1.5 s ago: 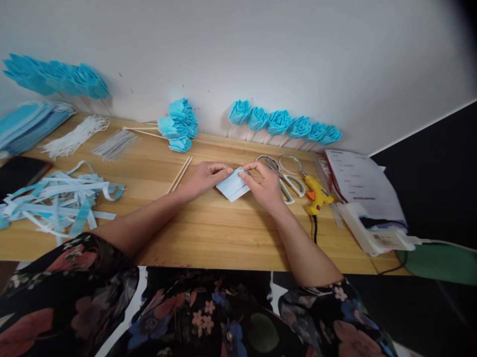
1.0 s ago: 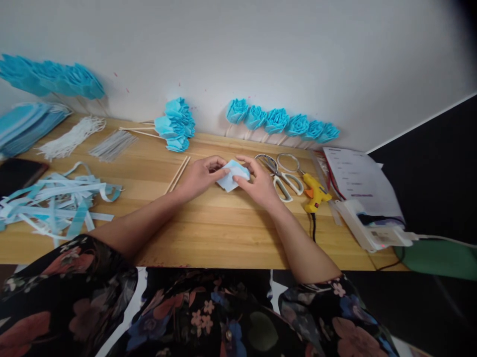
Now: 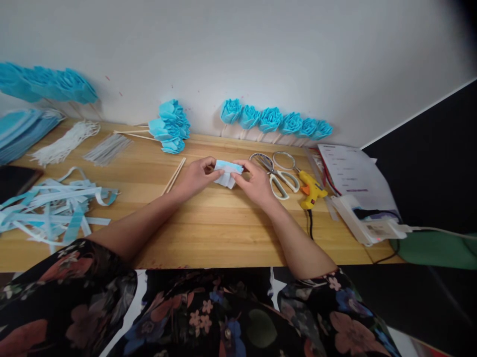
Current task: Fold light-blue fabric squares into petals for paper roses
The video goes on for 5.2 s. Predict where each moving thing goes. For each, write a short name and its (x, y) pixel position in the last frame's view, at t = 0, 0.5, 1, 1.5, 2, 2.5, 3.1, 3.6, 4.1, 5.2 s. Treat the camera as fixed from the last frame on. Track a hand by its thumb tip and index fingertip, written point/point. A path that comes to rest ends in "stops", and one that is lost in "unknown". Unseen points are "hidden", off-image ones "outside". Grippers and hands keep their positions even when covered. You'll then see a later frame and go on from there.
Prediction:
right hand: (233, 174)/(230, 166) (229, 176)/(230, 179) (234, 170)/(235, 175) (234, 173)/(232, 171) (232, 173)/(230, 170) (236, 169)/(235, 167) (245, 162)/(244, 154) (243, 165)/(241, 164) (243, 165)/(242, 163) (232, 170)/(232, 168)

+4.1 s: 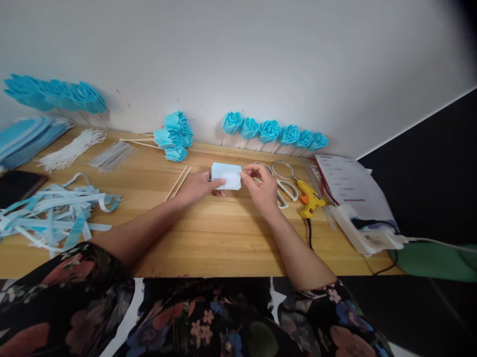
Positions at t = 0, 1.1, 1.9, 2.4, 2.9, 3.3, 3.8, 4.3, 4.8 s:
left hand: (228, 181)/(225, 180) (229, 181)/(227, 175) (224, 184)/(226, 173) (222, 184)/(225, 180) (220, 184)/(225, 177) (218, 183)/(226, 177) (215, 183)/(215, 184) (214, 187)/(215, 188) (218, 187)/(215, 187)
right hand: (243, 173)/(242, 172) (233, 179)/(233, 176) (230, 184)/(228, 168) stops

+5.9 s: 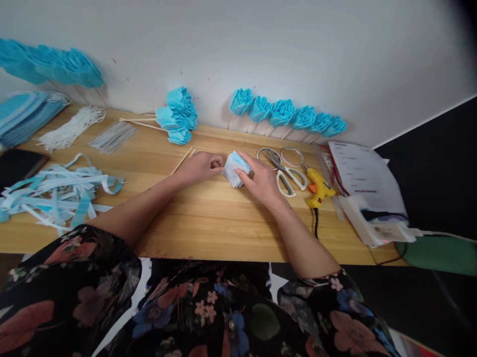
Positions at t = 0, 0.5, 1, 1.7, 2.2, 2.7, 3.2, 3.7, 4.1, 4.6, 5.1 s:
stack of light-blue fabric squares: (236, 169) (234, 170) (235, 170) (236, 162) (229, 160) (232, 164) (230, 162) (232, 164) (232, 164) (231, 165) (230, 159)
left hand: (222, 169)/(220, 171) (234, 177)/(235, 145) (230, 172)/(228, 172) (243, 174)/(248, 164) (231, 162)/(238, 160) (233, 167)/(238, 167) (233, 164)/(238, 165) (234, 167)/(239, 168) (233, 167)/(239, 167) (232, 167)/(239, 164) (236, 164)/(240, 166)
right hand: (238, 170)/(234, 151) (234, 171)/(231, 152) (236, 172)/(230, 159) (240, 163)/(241, 165) (246, 160)/(247, 150) (249, 159)/(249, 162) (246, 162)/(245, 168) (249, 158)/(249, 161) (250, 160)/(249, 165) (250, 159)/(250, 165) (233, 175)/(230, 177)

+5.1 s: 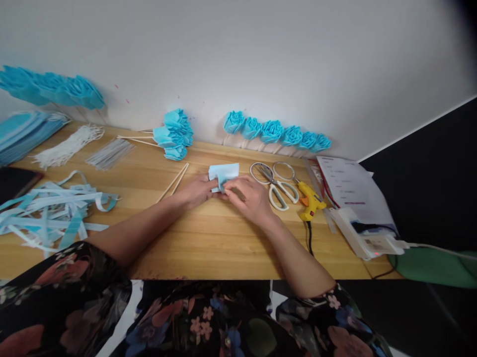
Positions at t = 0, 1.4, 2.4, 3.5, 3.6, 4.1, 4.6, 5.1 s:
right hand: (226, 190)/(224, 192) (240, 179)/(239, 177) (234, 180)/(238, 172) (229, 187)/(225, 191) (227, 188)/(223, 191) (236, 180)/(240, 170) (236, 179)/(239, 169) (234, 180)/(236, 176)

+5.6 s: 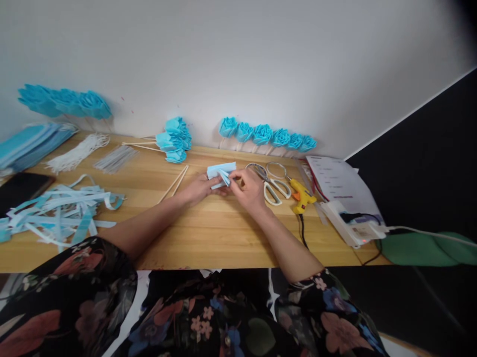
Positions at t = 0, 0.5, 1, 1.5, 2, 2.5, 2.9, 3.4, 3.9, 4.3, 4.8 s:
stack of light-blue fabric squares: (222, 174) (220, 171) (225, 172) (235, 164) (233, 165) (233, 165) (233, 166) (230, 163) (233, 167) stops
left hand: (226, 177)/(230, 178) (226, 177)/(228, 176) (232, 176)/(235, 178) (241, 167)/(245, 170) (236, 168)/(242, 173) (236, 168)/(242, 172) (238, 169)/(241, 174) (235, 168)/(236, 172) (237, 171)/(239, 176) (237, 172)/(240, 176) (237, 171)/(242, 174)
right hand: (232, 178)/(229, 179) (224, 184)/(216, 181) (235, 172)/(242, 160) (249, 165)/(248, 157) (247, 168)/(246, 158) (246, 168)/(246, 160) (244, 168)/(244, 169) (232, 177)/(229, 181) (242, 170)/(250, 160) (243, 171)/(246, 161) (242, 170)/(244, 167)

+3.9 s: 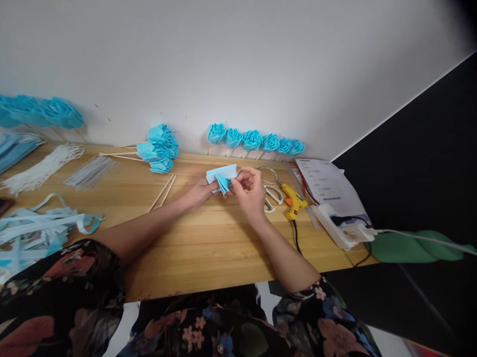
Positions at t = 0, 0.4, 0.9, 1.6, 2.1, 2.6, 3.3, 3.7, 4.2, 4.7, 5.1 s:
right hand: (232, 180)/(240, 169) (233, 180)/(236, 170) (232, 180)/(234, 176) (233, 180)/(233, 182) (221, 188)/(219, 188) (225, 187)/(221, 178) (224, 186)/(220, 178) (228, 183)/(221, 182) (229, 180)/(231, 172) (233, 177)/(236, 183) (232, 179)/(233, 182)

